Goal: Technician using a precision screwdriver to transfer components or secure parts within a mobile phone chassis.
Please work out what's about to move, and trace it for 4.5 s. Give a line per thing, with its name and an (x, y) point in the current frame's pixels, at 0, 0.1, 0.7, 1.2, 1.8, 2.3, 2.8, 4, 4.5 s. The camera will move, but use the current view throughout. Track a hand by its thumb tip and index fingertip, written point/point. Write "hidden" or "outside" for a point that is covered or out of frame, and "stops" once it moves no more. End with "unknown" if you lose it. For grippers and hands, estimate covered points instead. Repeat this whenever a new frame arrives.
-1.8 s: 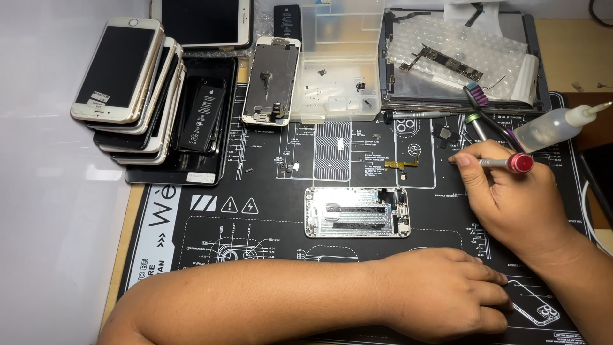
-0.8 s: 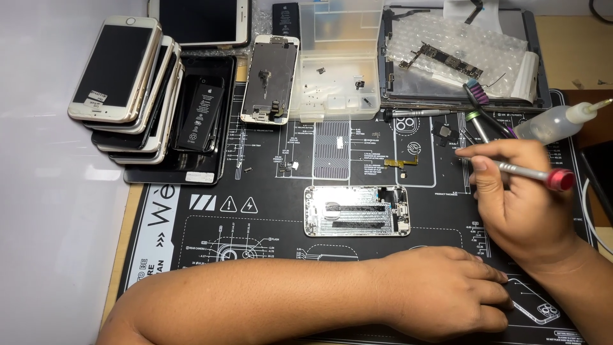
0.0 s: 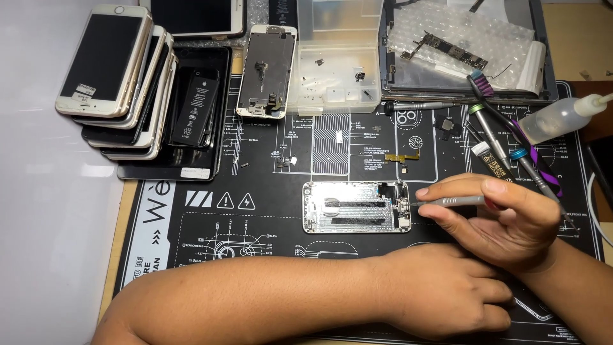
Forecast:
silver precision screwdriver with red cap: (456, 201) (453, 200) (448, 200) (447, 199) (440, 209) (435, 210) (432, 211) (435, 200) (441, 198)
right hand: (425, 215)/(495, 186) (426, 215)/(491, 182) (422, 219)/(476, 176) (421, 221)/(474, 177) (415, 228)/(469, 201) (420, 221)/(457, 201) (415, 223)/(445, 201) (423, 209)/(454, 178) (427, 219)/(466, 175)

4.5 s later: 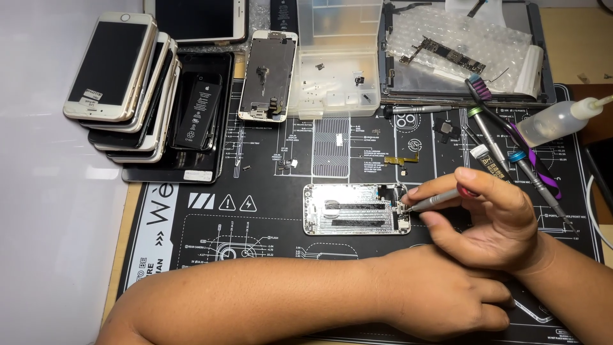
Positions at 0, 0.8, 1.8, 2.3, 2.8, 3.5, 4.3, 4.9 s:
silver precision screwdriver with red cap: (439, 199) (541, 142) (511, 137) (508, 144) (508, 157) (513, 159) (548, 162) (571, 163)
left hand: (476, 320)/(486, 318) (483, 323)/(496, 321) stops
right hand: (425, 221)/(462, 177) (523, 138)/(599, 98) (494, 136)/(550, 93) (481, 140)/(496, 122) (478, 150)/(469, 164) (488, 149)/(474, 164) (524, 144)/(498, 155) (557, 146)/(542, 142)

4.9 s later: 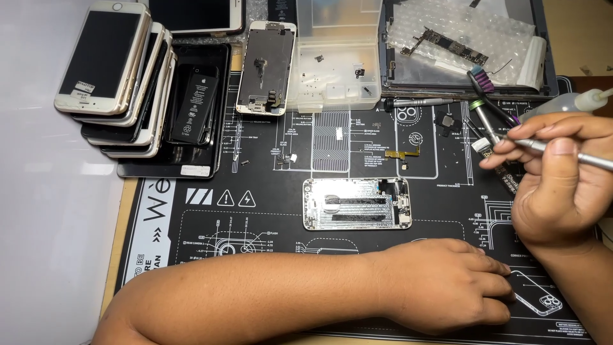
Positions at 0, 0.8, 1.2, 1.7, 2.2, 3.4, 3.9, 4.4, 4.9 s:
silver precision screwdriver with red cap: (575, 156) (461, 188) (453, 177) (447, 180) (444, 180) (447, 179) (451, 177) (450, 174) (458, 170)
right hand: (561, 138)/(545, 135) (436, 197)/(504, 174) (429, 189)/(487, 153) (427, 198)/(471, 163) (439, 196)/(471, 158) (437, 196)/(472, 159) (436, 193)/(479, 158) (425, 195)/(477, 149) (438, 194)/(492, 140)

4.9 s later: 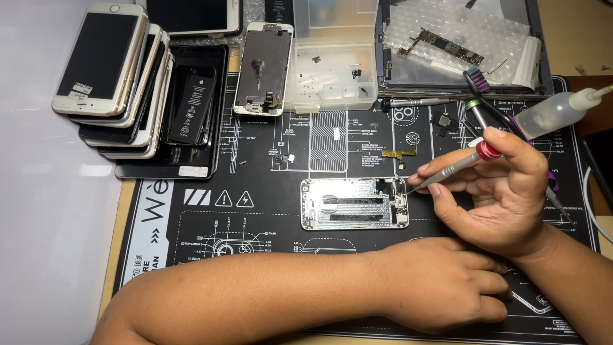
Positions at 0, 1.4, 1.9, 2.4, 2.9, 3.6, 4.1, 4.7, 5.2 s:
silver precision screwdriver with red cap: (453, 169) (453, 166) (539, 118) (524, 117) (524, 116) (513, 160) (486, 181) (518, 162) (523, 160)
right hand: (435, 192)/(486, 138) (431, 191)/(484, 138) (516, 123)/(601, 79) (508, 127)/(569, 77) (508, 125)/(569, 73) (480, 155)/(486, 154) (469, 170)/(472, 169) (486, 154)/(492, 158) (488, 148)/(492, 145)

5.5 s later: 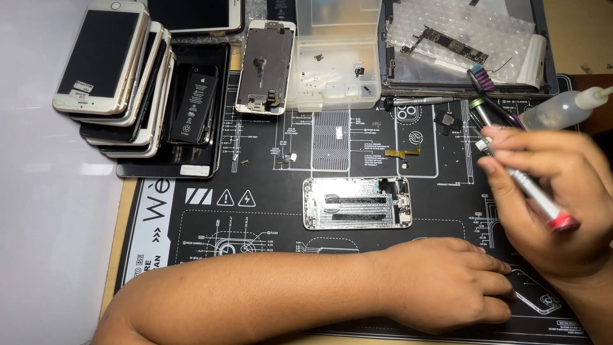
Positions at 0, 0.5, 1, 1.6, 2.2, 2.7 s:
silver precision screwdriver with red cap: (529, 188) (463, 193) (452, 192) (449, 200) (440, 198) (437, 201)
left hand: (486, 314)/(499, 313) (483, 314)/(493, 311) (483, 314)/(492, 311) (483, 312)/(491, 310) (481, 311)/(491, 309) (480, 309)/(486, 308)
right hand: (485, 157)/(504, 157) (441, 209)/(508, 174) (431, 206)/(488, 165) (420, 222)/(485, 183) (426, 211)/(471, 185) (440, 213)/(467, 188)

